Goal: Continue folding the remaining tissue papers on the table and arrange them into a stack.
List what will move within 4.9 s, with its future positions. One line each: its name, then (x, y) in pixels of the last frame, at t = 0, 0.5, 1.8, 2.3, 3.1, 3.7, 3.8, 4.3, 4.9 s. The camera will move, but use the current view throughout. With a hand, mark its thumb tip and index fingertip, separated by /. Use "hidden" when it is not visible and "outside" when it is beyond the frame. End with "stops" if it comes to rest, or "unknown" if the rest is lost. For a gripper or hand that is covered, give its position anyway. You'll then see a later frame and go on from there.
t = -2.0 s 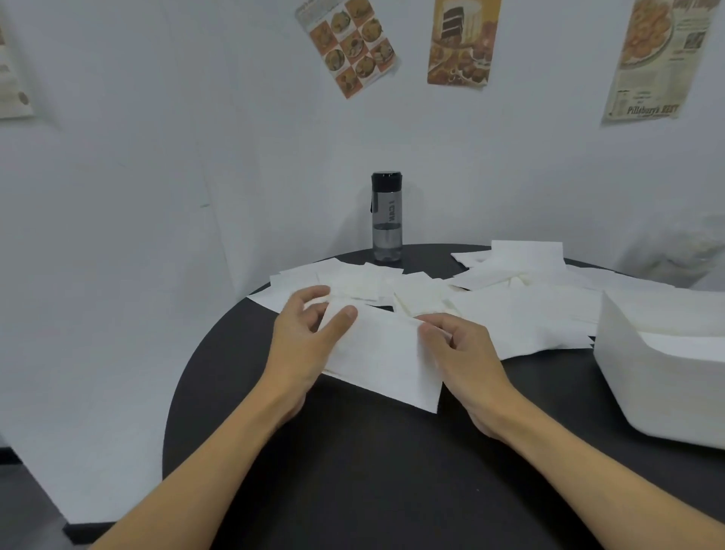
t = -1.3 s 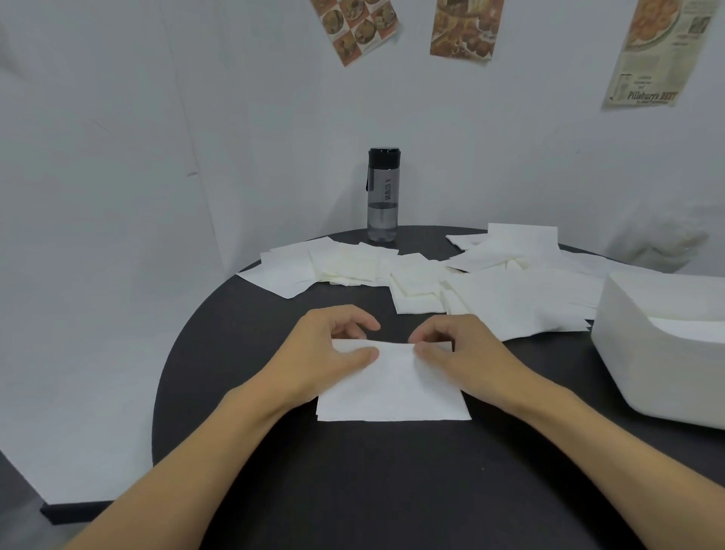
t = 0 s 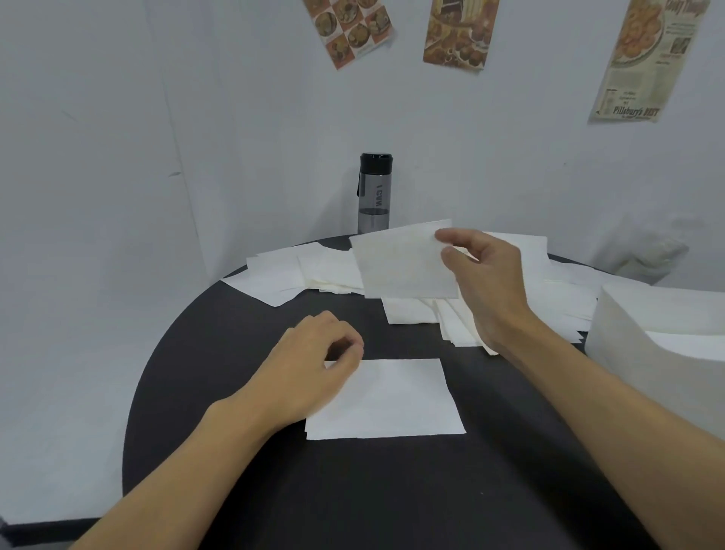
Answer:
white tissue paper: (404, 262) (396, 342) (404, 426) (404, 426) (404, 426) (404, 426) (404, 426) (404, 426) hidden
white tissue paper: hidden hidden (492, 309) (497, 312) (431, 308) (415, 314) (413, 324) (411, 373) (415, 431)
left hand: (357, 345)/(364, 356) (350, 315)/(341, 284) (378, 390)/(390, 381) (380, 391)/(391, 383) (383, 310)/(368, 275) (340, 294)/(370, 283) (330, 306)/(375, 295) (345, 305)/(367, 311) (367, 355)/(373, 346)
right hand: (449, 251)/(437, 232) (443, 315)/(439, 303) (478, 341)/(495, 365) (487, 337)/(504, 362) (509, 284)/(502, 278) (470, 308)/(454, 298) (470, 310)/(451, 298) (453, 340)/(441, 340) (430, 363)/(427, 365)

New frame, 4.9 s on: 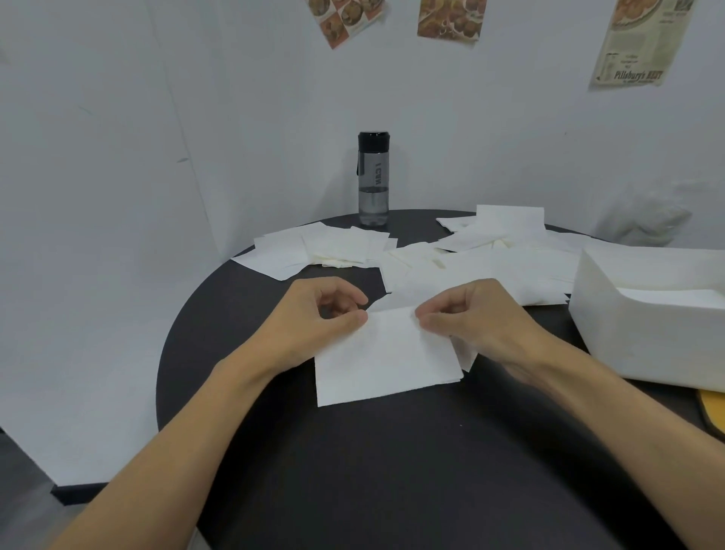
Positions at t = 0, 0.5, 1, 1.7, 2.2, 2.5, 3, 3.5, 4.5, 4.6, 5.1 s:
white tissue paper: (419, 303) (428, 313) (449, 269) (415, 300) (395, 294) (402, 301) (398, 355) (438, 365) stops
white tissue paper: hidden hidden hidden hidden hidden hidden hidden (486, 273) (486, 273) (488, 273) (458, 235)
left hand: (362, 316)/(367, 308) (364, 319)/(376, 319) (358, 305)/(369, 284) (361, 272)/(359, 257) (342, 260)/(340, 260) (340, 262)/(335, 259) (350, 320)/(357, 331) (399, 347)/(411, 339) (404, 346)/(427, 347) (404, 347)/(426, 347) (387, 261)/(383, 237)
right hand: (419, 321)/(416, 323) (462, 341)/(454, 324) (490, 263)/(478, 264) (480, 250)/(460, 249) (436, 295)/(431, 300) (436, 288)/(439, 288) (421, 343)/(429, 320) (471, 306)/(468, 328) (487, 300)/(489, 310) (496, 299)/(495, 310) (522, 234)/(520, 237)

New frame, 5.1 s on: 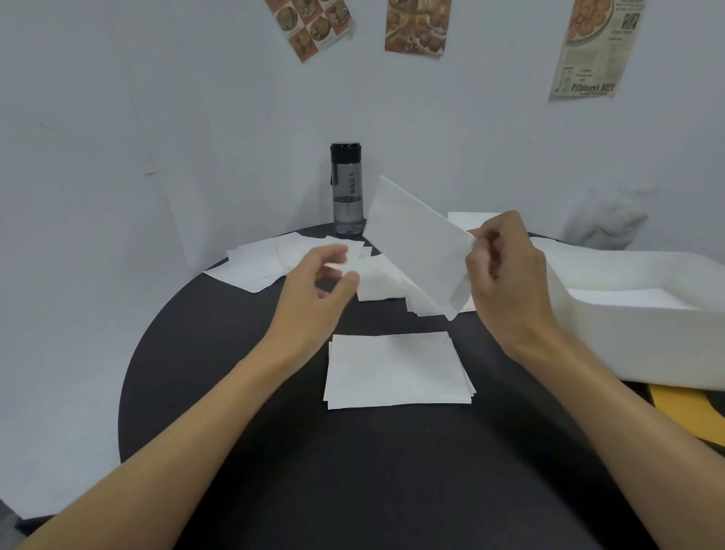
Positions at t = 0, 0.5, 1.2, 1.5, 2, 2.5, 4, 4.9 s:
white tissue paper: hidden (381, 330) (375, 316) (349, 331) (300, 318) (285, 284) (381, 315) (384, 306)
white tissue paper: (420, 244) (390, 281) (389, 241) (401, 244) (398, 286) (390, 302) stops
left hand: (355, 271)/(350, 247) (339, 270)/(337, 261) (329, 271)/(333, 244) (308, 286)/(300, 249) (240, 316)/(270, 299) (254, 263)/(264, 238) (335, 292)/(321, 257) (342, 272)/(344, 265)
right hand: (480, 242)/(477, 245) (449, 270)/(445, 268) (455, 246)/(454, 251) (477, 239)/(476, 248) (455, 260)/(450, 262) (421, 276)/(405, 277) (429, 280)/(425, 294) (427, 271)/(432, 262)

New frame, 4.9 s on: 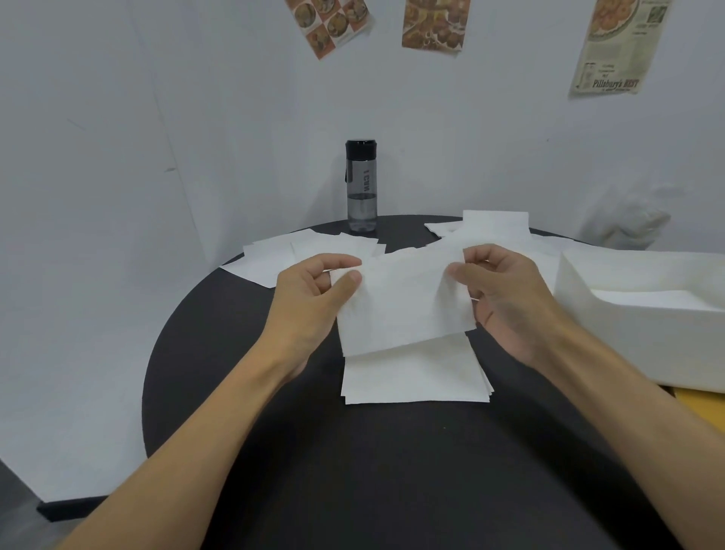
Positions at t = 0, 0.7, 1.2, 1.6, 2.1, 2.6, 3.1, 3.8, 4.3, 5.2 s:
white tissue paper: (404, 303) (409, 369) (409, 369) (409, 369) hidden hidden hidden hidden hidden hidden
white tissue paper: (408, 299) (408, 299) (405, 287) (408, 314) (414, 369) stops
white tissue paper: hidden hidden hidden hidden (458, 287) (454, 286) (422, 292) (417, 292) (419, 287) (430, 267)
white tissue paper: hidden hidden hidden hidden hidden hidden (401, 265) (382, 296) (378, 293) (368, 295)
left hand: (361, 268)/(362, 261) (377, 316)/(375, 314) (369, 282)/(360, 272) (375, 274)/(374, 250) (382, 318)/(386, 317) (393, 296)/(400, 303) (391, 260)/(380, 238) (388, 270)/(393, 261) (364, 265)/(386, 261) (331, 256)/(352, 245)
right hand: (445, 269)/(451, 259) (445, 304)/(456, 297) (446, 291)/(447, 297) (452, 294)/(456, 291) (465, 302)/(460, 302) (453, 298)/(462, 316) (444, 260)/(435, 262) (423, 284)/(422, 244) (439, 263)/(431, 261) (462, 238)/(451, 237)

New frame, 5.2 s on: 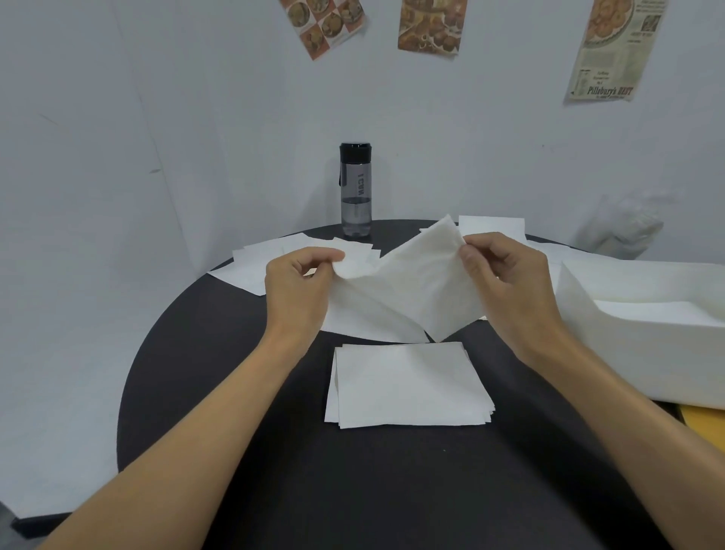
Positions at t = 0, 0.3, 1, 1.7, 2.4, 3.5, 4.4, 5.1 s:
white tissue paper: (431, 280) (419, 268) (422, 385) (431, 392) stops
white tissue paper: (362, 305) (341, 290) (364, 251) (396, 254) (429, 262) (368, 276) (383, 261) (439, 308)
white tissue paper: hidden hidden (368, 310) (384, 316) (404, 318) (383, 352) (384, 351) (377, 356)
left hand: (324, 264)/(346, 253) (313, 268)/(331, 256) (331, 257)/(323, 220) (344, 261)/(346, 218) (347, 272)/(354, 275) (338, 245)/(345, 237) (322, 211)/(343, 224) (379, 316)/(378, 306)
right hand: (462, 247)/(450, 246) (475, 229)/(459, 230) (401, 332)/(390, 346) (446, 239)/(474, 210) (494, 234)/(490, 231) (412, 309)/(419, 286) (435, 237)/(429, 230) (477, 315)/(476, 302)

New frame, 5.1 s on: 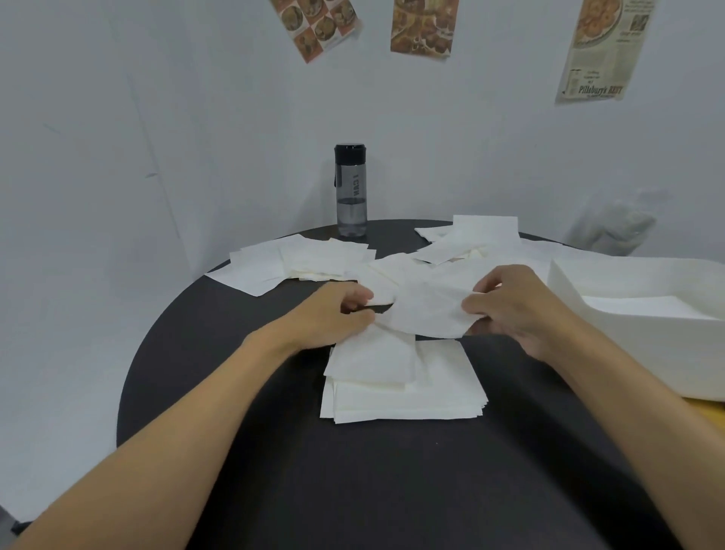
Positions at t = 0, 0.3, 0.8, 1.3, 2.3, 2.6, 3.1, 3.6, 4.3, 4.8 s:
white tissue paper: (433, 306) (435, 312) (428, 263) (401, 267) (401, 350) (403, 372) stops
white tissue paper: (373, 354) (373, 352) (377, 307) (378, 320) (383, 378) (394, 409) hidden hidden hidden hidden
white tissue paper: (247, 277) (247, 277) (247, 277) (247, 277) (247, 277) (247, 277) (247, 277) (237, 275) (389, 273) (417, 312)
left hand: (374, 314)/(374, 305) (386, 336)/(375, 317) (357, 271)/(351, 271) (360, 266)/(351, 251) (353, 316)/(338, 290) (344, 340)/(352, 344) (292, 302)/(294, 298) (271, 288)/(261, 307) (402, 216)/(411, 189) (375, 207)/(400, 267)
right hand: (470, 312)/(469, 300) (478, 313)/(477, 300) (467, 280)/(459, 271) (439, 281)/(432, 279) (435, 333)/(438, 337) (434, 355)/(434, 349) (410, 305)/(404, 324) (424, 285)/(399, 319) (417, 267)/(434, 223) (450, 258)/(435, 259)

